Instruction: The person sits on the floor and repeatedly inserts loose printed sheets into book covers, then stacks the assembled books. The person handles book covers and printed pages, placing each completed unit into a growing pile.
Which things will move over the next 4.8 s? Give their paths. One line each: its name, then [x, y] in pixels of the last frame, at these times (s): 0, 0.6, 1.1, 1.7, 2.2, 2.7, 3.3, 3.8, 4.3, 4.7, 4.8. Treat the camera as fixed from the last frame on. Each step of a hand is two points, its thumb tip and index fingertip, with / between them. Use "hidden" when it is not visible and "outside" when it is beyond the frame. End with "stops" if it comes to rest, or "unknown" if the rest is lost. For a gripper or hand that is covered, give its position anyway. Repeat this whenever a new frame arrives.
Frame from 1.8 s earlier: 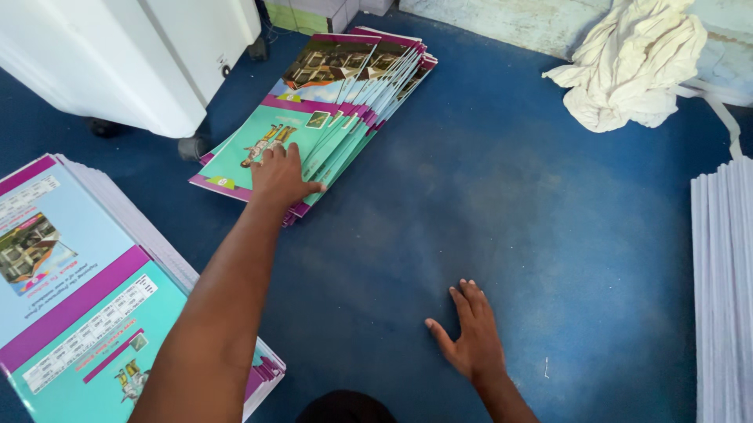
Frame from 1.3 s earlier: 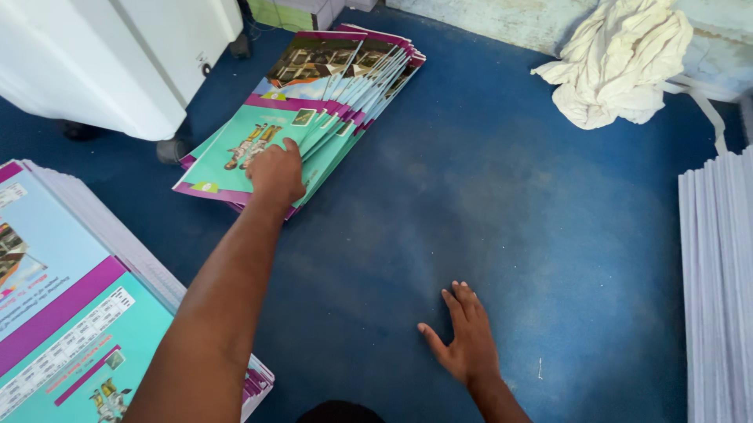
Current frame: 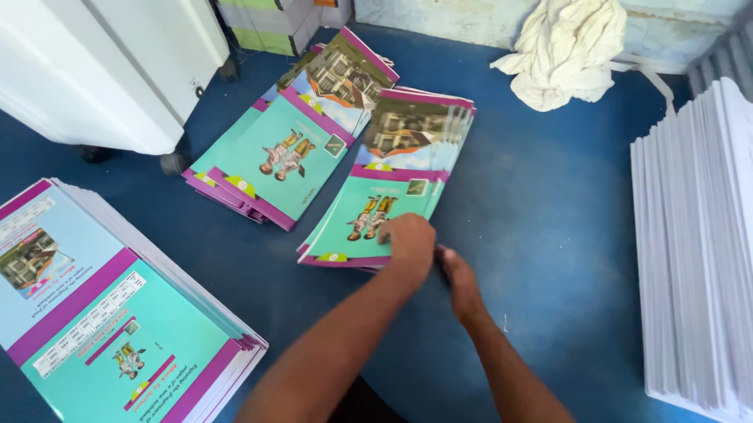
bundle of folded teal and purple covers: [393, 179] [423, 193] [427, 194] [420, 193] [415, 194] [406, 184] stops
teal and purple book cover: [391, 175] [427, 187] [426, 190] [418, 193] [415, 194] [427, 209] [448, 220] [467, 237] [484, 248] [499, 251] [500, 252]
left hand: [409, 238]/[406, 229] [443, 255]/[430, 248] [375, 273]/[362, 256] [366, 274]/[355, 260] [374, 273]/[363, 257] [378, 270]/[364, 266] [406, 277]/[410, 273] [437, 302]/[441, 298] [430, 283]/[436, 287] [423, 284]/[429, 278] [424, 290]/[431, 280]
right hand: [448, 251]/[434, 246] [458, 256]/[441, 268] [442, 272]/[442, 268] [425, 275]/[431, 273] [417, 283]/[436, 281] [456, 291]/[458, 284] [471, 314]/[486, 296] [417, 331]/[475, 282] [491, 310]/[514, 285] [583, 346]/[591, 326] [583, 352]/[596, 331]

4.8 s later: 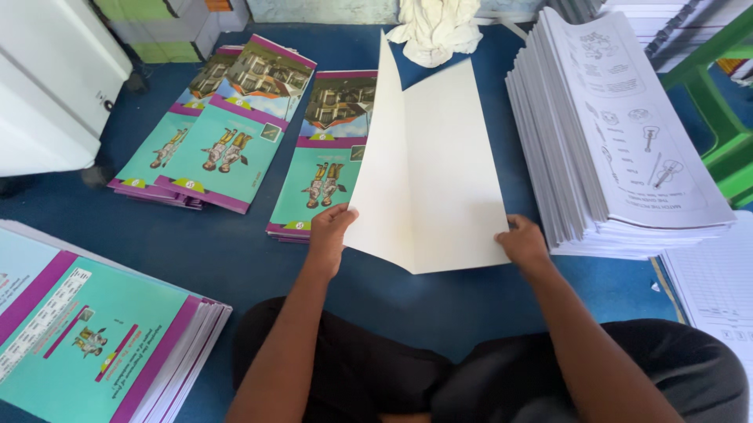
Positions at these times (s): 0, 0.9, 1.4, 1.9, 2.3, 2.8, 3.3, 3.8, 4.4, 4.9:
teal and purple book cover: [412, 170] [428, 177] [428, 177] [427, 177] [429, 178] [428, 178] [427, 177] [426, 176] [418, 176] [407, 174]
folded set of printed pages: [627, 112] [627, 112] [627, 112] [624, 121] [620, 123] [616, 123] [612, 123] [604, 108] [515, 118] [448, 157]
left hand: [355, 211]/[361, 205] [386, 217]/[394, 206] [386, 217]/[394, 206] [384, 218]/[391, 207] [386, 218]/[392, 206] [383, 219]/[390, 206] [381, 219]/[384, 207] [380, 218]/[382, 205] [377, 212]/[380, 201] [381, 219]/[389, 213]
right hand: [497, 235]/[505, 219] [527, 180]/[540, 166] [608, 182]/[622, 174] [603, 186]/[612, 186] [686, 211]/[712, 215] [675, 218]/[683, 217] [670, 194]/[676, 202] [655, 177]/[658, 170] [560, 181]/[564, 167] [481, 213]/[479, 200]

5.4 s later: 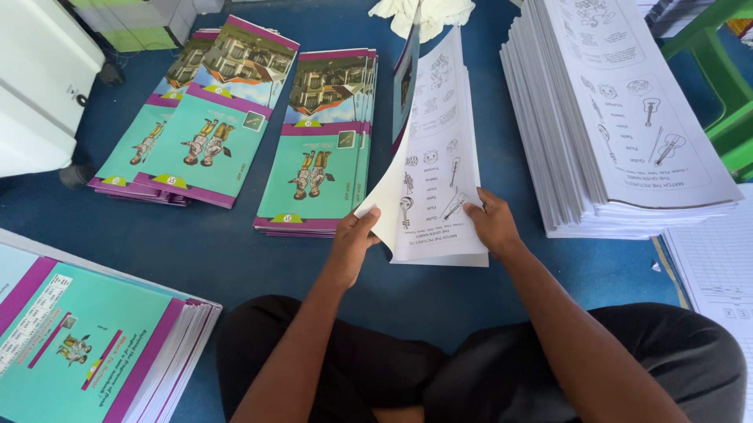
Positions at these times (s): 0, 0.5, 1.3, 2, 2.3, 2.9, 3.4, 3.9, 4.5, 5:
teal and purple book cover: [397, 159] [417, 140] [432, 146] [432, 155] [434, 159] [434, 138] [428, 107] [458, 98] [456, 118] [455, 116]
folded set of printed pages: [437, 147] [461, 159] hidden hidden hidden hidden hidden hidden hidden hidden
left hand: [374, 211]/[386, 205] [407, 233]/[407, 215] [393, 225]/[401, 224] [393, 230]/[397, 226] [395, 236]/[398, 231] [397, 220]/[402, 218] [376, 107]/[381, 104] [405, 91]/[408, 80] [410, 122]/[407, 104] [413, 115]/[416, 107]
right hand: [465, 205]/[463, 193] [467, 213]/[464, 201] [478, 214]/[470, 210] [480, 193]/[467, 201] [469, 196]/[462, 201] [465, 182]/[464, 167] [471, 169]/[468, 148] [492, 118]/[499, 89] [486, 135]/[503, 95] [487, 129]/[501, 95]

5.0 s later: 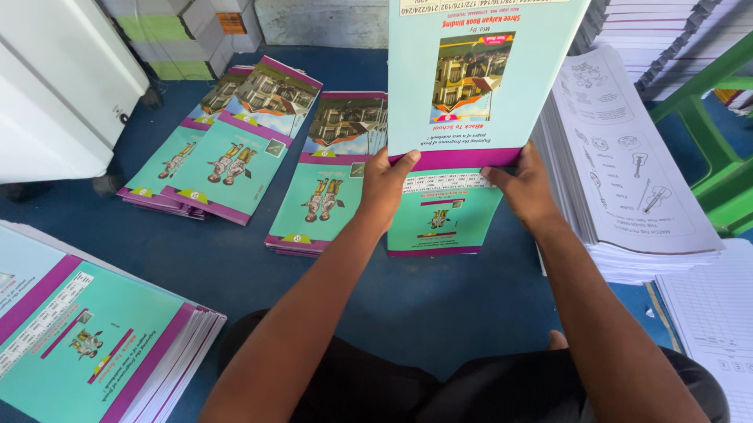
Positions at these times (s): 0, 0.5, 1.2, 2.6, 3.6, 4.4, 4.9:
teal and purple book cover: [455, 157] [372, 88] [125, 108] [51, 293] [52, 298] [36, 297] [36, 297]
left hand: [417, 154]/[420, 147] [320, 93]/[317, 86] [19, 137]/[19, 133] outside outside [173, 199]/[151, 181] [314, 230]/[299, 216]
right hand: [484, 171]/[498, 142] [445, 193]/[440, 177] [273, 199]/[255, 169] [167, 303]/[158, 288] [162, 309]/[160, 289] [285, 241]/[287, 230] [403, 251]/[403, 245]

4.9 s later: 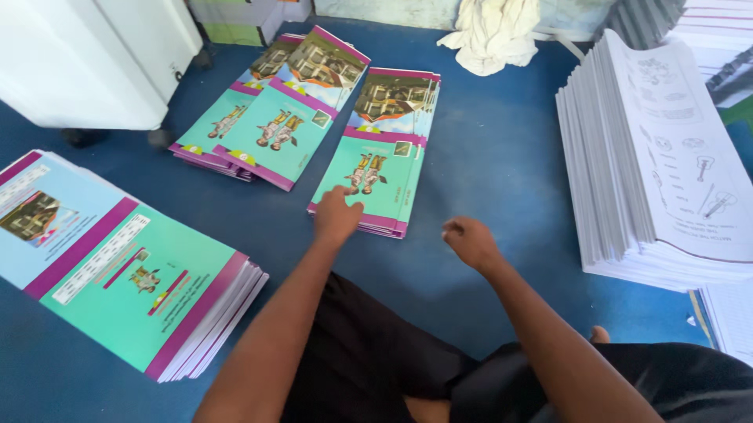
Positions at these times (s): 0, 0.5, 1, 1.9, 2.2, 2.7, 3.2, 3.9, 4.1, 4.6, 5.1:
teal and purple book cover: [381, 137] [381, 138] [384, 142] [455, 131] [478, 137] [464, 165] [475, 167] [466, 158] [464, 164] [452, 170] [437, 173]
left hand: [361, 203]/[347, 187] [397, 226]/[369, 202] [403, 232]/[378, 210] [409, 176]/[410, 158] [412, 180]/[414, 172] [418, 230]/[419, 228] [450, 254]/[431, 228] [452, 235]/[452, 230] [422, 210]/[439, 214] [439, 206]/[434, 189] [364, 207]/[368, 183]
right hand: [444, 232]/[445, 227] [467, 253]/[469, 245] [464, 252]/[468, 247] [462, 253]/[466, 247] [472, 237]/[466, 247] [492, 237]/[490, 233] [512, 231]/[520, 218] [480, 220]/[475, 201] [458, 230]/[460, 208] [423, 267]/[438, 233] [417, 274]/[441, 244]

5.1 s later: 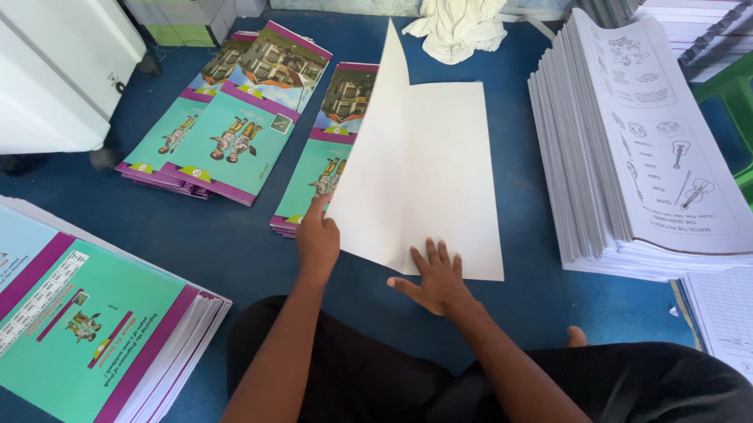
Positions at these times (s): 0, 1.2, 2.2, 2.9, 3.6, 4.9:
teal and purple book cover: [407, 173] [431, 178] stops
folded set of printed pages: [653, 126] [653, 126] [645, 133] [643, 137] [629, 137] [614, 129]
left hand: [327, 218]/[330, 192] [349, 223]/[341, 202] stops
right hand: [390, 284]/[415, 248] [480, 218]/[491, 199] [622, 189]/[630, 179] [658, 213]/[711, 232] [679, 217]/[687, 231] [650, 218]/[662, 226]

